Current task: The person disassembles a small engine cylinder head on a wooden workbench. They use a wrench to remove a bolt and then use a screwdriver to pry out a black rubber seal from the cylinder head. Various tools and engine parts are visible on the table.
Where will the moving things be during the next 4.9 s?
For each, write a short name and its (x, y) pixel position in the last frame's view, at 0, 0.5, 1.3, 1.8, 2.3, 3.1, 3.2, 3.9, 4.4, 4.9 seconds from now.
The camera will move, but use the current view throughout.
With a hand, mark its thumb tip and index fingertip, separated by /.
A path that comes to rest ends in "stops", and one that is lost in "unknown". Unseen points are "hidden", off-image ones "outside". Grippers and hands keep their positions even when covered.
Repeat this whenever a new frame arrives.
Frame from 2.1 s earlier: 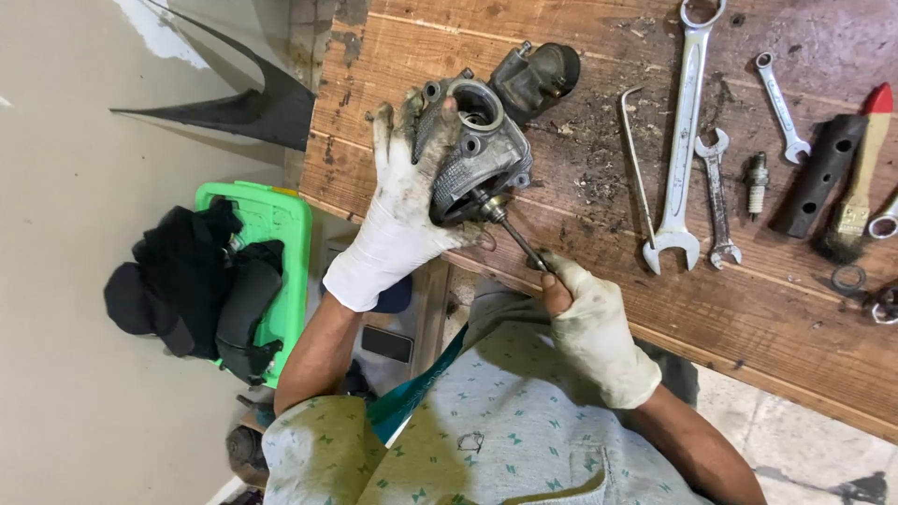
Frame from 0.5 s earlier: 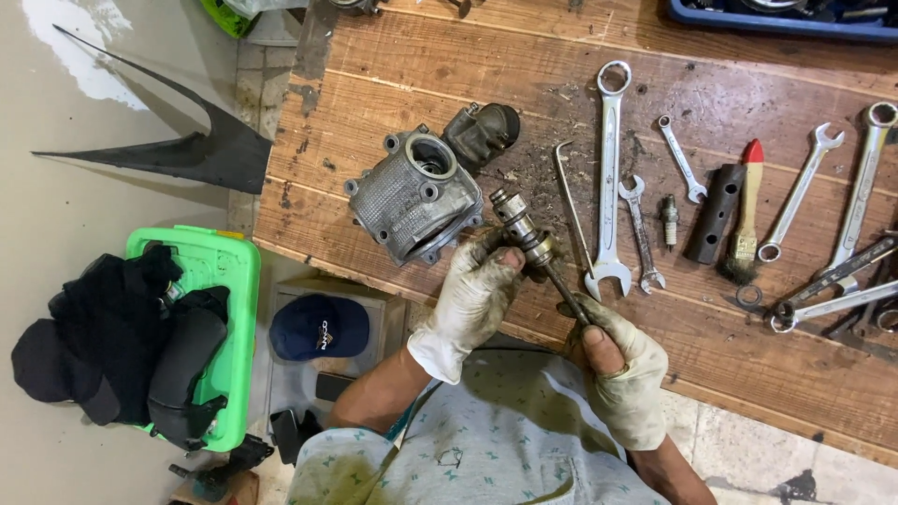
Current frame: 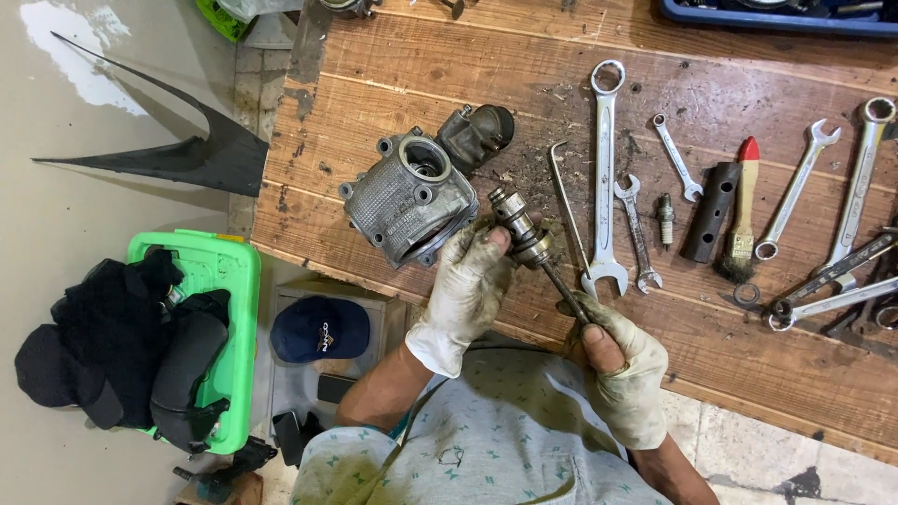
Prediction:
short steel camshaft with bearings: (518, 224) (515, 232) (491, 219) (511, 221) (537, 221) (528, 219) (528, 219) (527, 218) (523, 212) (516, 214)
long dark steel bolt: (565, 295) (567, 298) (564, 283) (575, 291) (596, 295) (585, 291) (590, 293) (582, 288) stops
left hand: (502, 237)/(516, 209) (514, 242)/(513, 211) (493, 230)/(468, 194) (514, 234)/(505, 197) (534, 235)/(531, 212) (528, 231)/(521, 211) (527, 230)/(521, 213) (525, 232)/(518, 218) (525, 227)/(511, 208) (517, 227)/(496, 200)
right hand: (586, 327)/(569, 305) (591, 330)/(583, 295) (603, 325)/(590, 333) (614, 326)/(605, 327) (617, 328)/(616, 327) (621, 332)/(607, 329) (609, 326)/(615, 318) (623, 323)/(605, 308) (625, 324)/(612, 303) (612, 320)/(612, 297)

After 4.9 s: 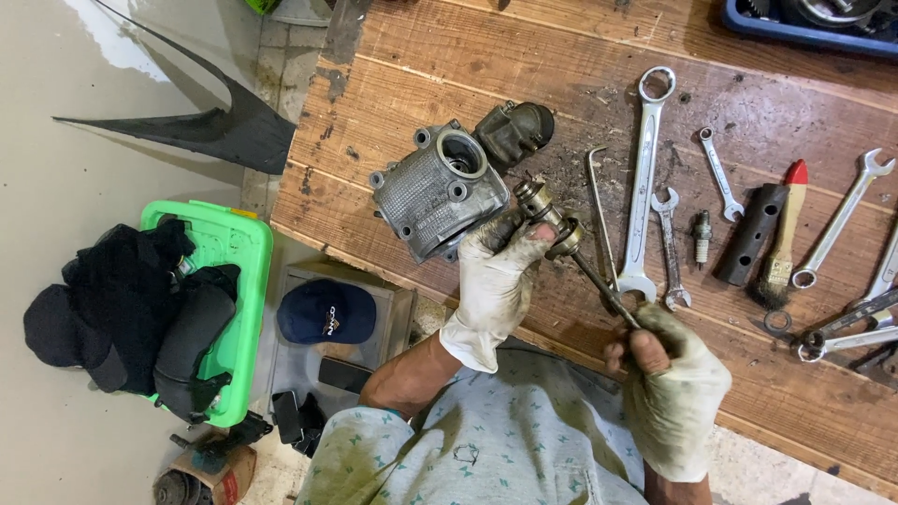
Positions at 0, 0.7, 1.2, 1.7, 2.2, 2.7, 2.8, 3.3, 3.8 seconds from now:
left hand: (550, 232)/(530, 201) (543, 232)/(513, 198) (539, 230)/(516, 199) (537, 236)/(505, 198) (536, 234)/(510, 200) stops
right hand: (639, 335)/(638, 311) (667, 332)/(630, 303) (660, 336)/(628, 298) (659, 326)/(606, 305) (672, 328)/(606, 310) (650, 333)/(601, 333) (633, 336)/(608, 349) (624, 339)/(616, 320) (621, 336)/(626, 305)

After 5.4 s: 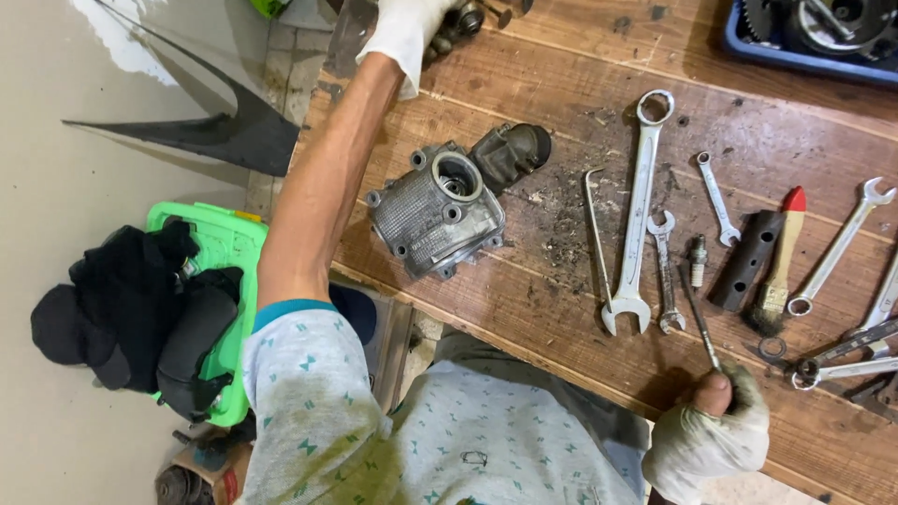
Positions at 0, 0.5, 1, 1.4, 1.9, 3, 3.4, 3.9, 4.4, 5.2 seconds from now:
gray metal cylinder head with black intake pipe: (439, 209) (439, 209) (439, 209) (439, 209) (447, 206) (422, 162) (422, 159) (423, 159) (435, 186) (443, 203)
short steel camshaft with bearings: (467, 18) (467, 18) (458, 22) (450, 24) stops
long dark steel bolt: (700, 317) (714, 311) (732, 326) (708, 334) (685, 315) stops
left hand: outside outside outside (413, 45)/(423, 64) (445, 269)/(420, 178) (395, 151)/(397, 104) (394, 150)/(396, 101) (394, 149)/(395, 99) (407, 224)/(398, 147) (439, 257)/(417, 171)
right hand: (727, 372)/(703, 381) (739, 370)/(739, 364) (761, 381)/(733, 380) (745, 394)/(718, 397) (718, 361)/(725, 348) (713, 355)/(719, 343) (712, 355)/(716, 344) (710, 355)/(717, 344) (723, 361)/(718, 354) (726, 361)/(720, 350)

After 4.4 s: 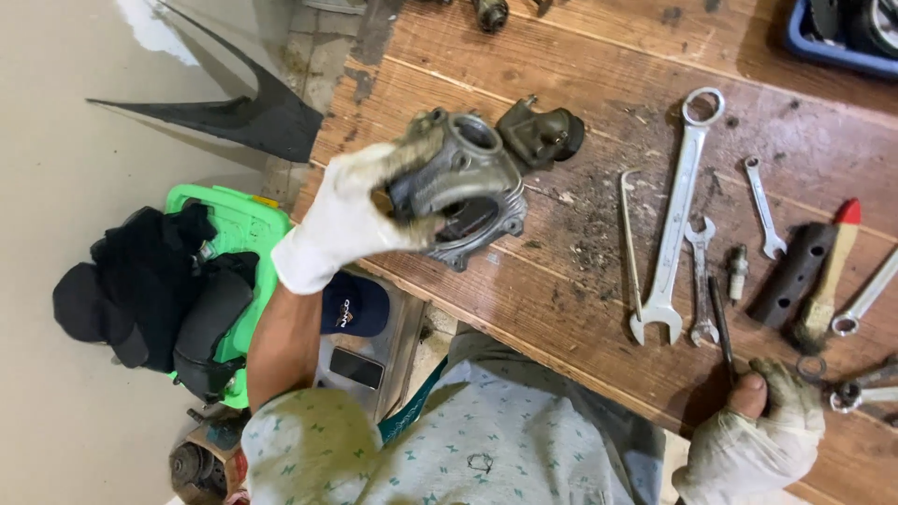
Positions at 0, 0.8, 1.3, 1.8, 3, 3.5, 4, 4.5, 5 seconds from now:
gray metal cylinder head with black intake pipe: (463, 182) (466, 200) (475, 194) (480, 192) (488, 195) (467, 205) (430, 220) (429, 219) (461, 204)
small silver combination wrench: (763, 208) (763, 208) (763, 208) (751, 174) (743, 225) (615, 255) (532, 195) (508, 162) (487, 107)
left hand: (434, 223)/(430, 142) (466, 258)/(450, 167) (488, 257)/(458, 135) (484, 261)/(468, 152) (489, 263)/(478, 167) (457, 277)/(462, 194) (406, 307)/(385, 238) (408, 303)/(374, 240) (487, 279)/(405, 235)
right hand: (762, 381)/(756, 372) (767, 381)/(760, 369) (780, 324)/(804, 313) (768, 198)/(763, 192) (752, 225)/(730, 187) (606, 264)/(604, 240) (518, 205)/(511, 195) (485, 142)/(480, 187) (418, 114)/(444, 137)

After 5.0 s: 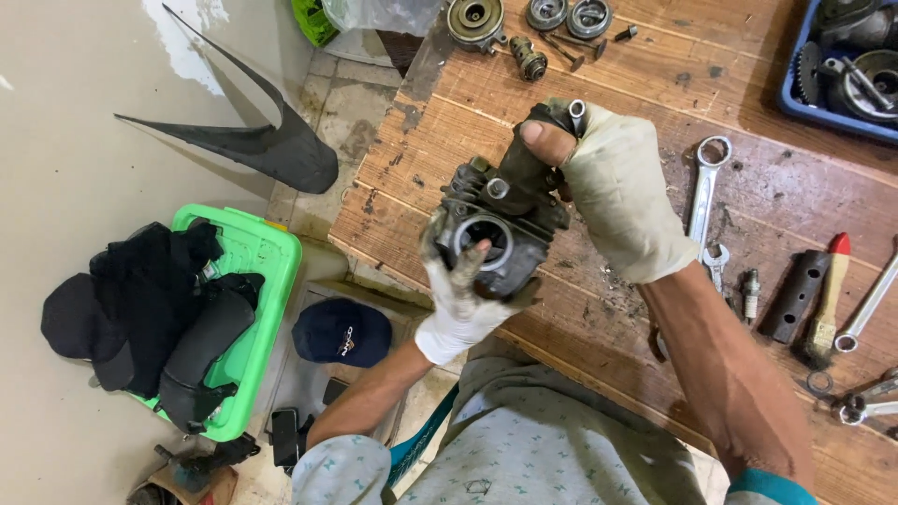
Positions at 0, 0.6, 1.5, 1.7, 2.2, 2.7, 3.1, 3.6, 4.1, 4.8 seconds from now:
gray metal cylinder head with black intake pipe: (502, 222) (507, 224) (506, 262) (510, 254) (521, 245) stops
small silver combination wrench: (577, 121) (536, 125) hidden hidden (633, 271) (595, 273) (573, 290) (562, 295) (586, 278) (629, 244)
left hand: (541, 281)/(480, 232) (564, 311)/(523, 259) (523, 299)/(468, 217) (525, 305)/(474, 212) (542, 287)/(488, 218) (539, 287)/(492, 222) (535, 293)/(493, 222) (539, 291)/(494, 225) (529, 291)/(495, 224) (546, 282)/(486, 221)
right hand: (516, 124)/(531, 145) (502, 176)/(496, 158) (527, 241)/(511, 223) (658, 234)/(619, 219) (668, 262)/(649, 247) (632, 269)/(607, 265) (607, 299)/(588, 283) (582, 305)/(571, 311) (632, 283)/(605, 273) (677, 225)/(647, 216)

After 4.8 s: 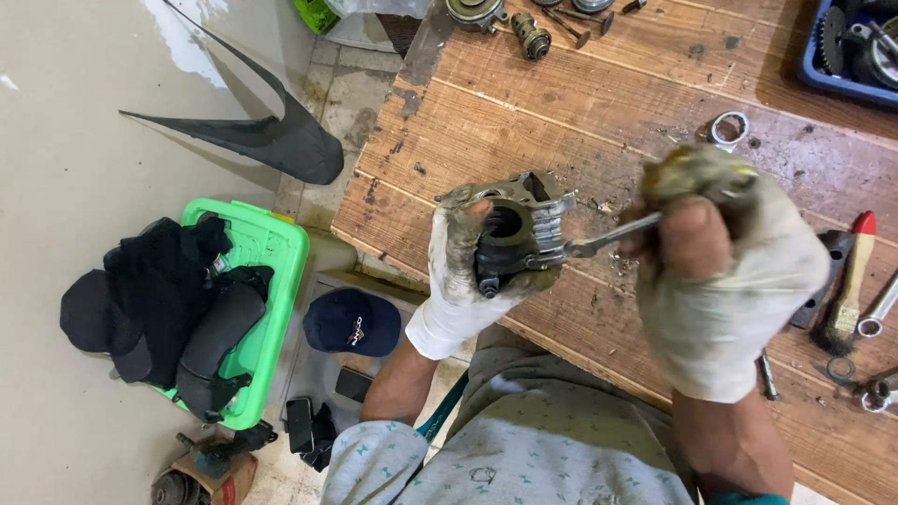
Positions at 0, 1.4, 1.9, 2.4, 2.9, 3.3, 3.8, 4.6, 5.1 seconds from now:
gray metal cylinder head with black intake pipe: (516, 229) (537, 215) stops
small silver combination wrench: (631, 229) (602, 242) (591, 178) (593, 245) (566, 276) (580, 273) (570, 287) stops
left hand: (548, 270)/(482, 208) (571, 225)/(504, 188) (581, 239)/(505, 202) (580, 258)/(494, 202) (556, 236)/(497, 199) (558, 237)/(501, 195) (562, 228)/(503, 189) stops
right hand: (682, 207)/(651, 197) (639, 238)/(623, 230) (593, 167)/(575, 133) (561, 258)/(580, 220) (552, 248)/(560, 225) (559, 247)/(565, 227) (553, 240)/(560, 224) stops

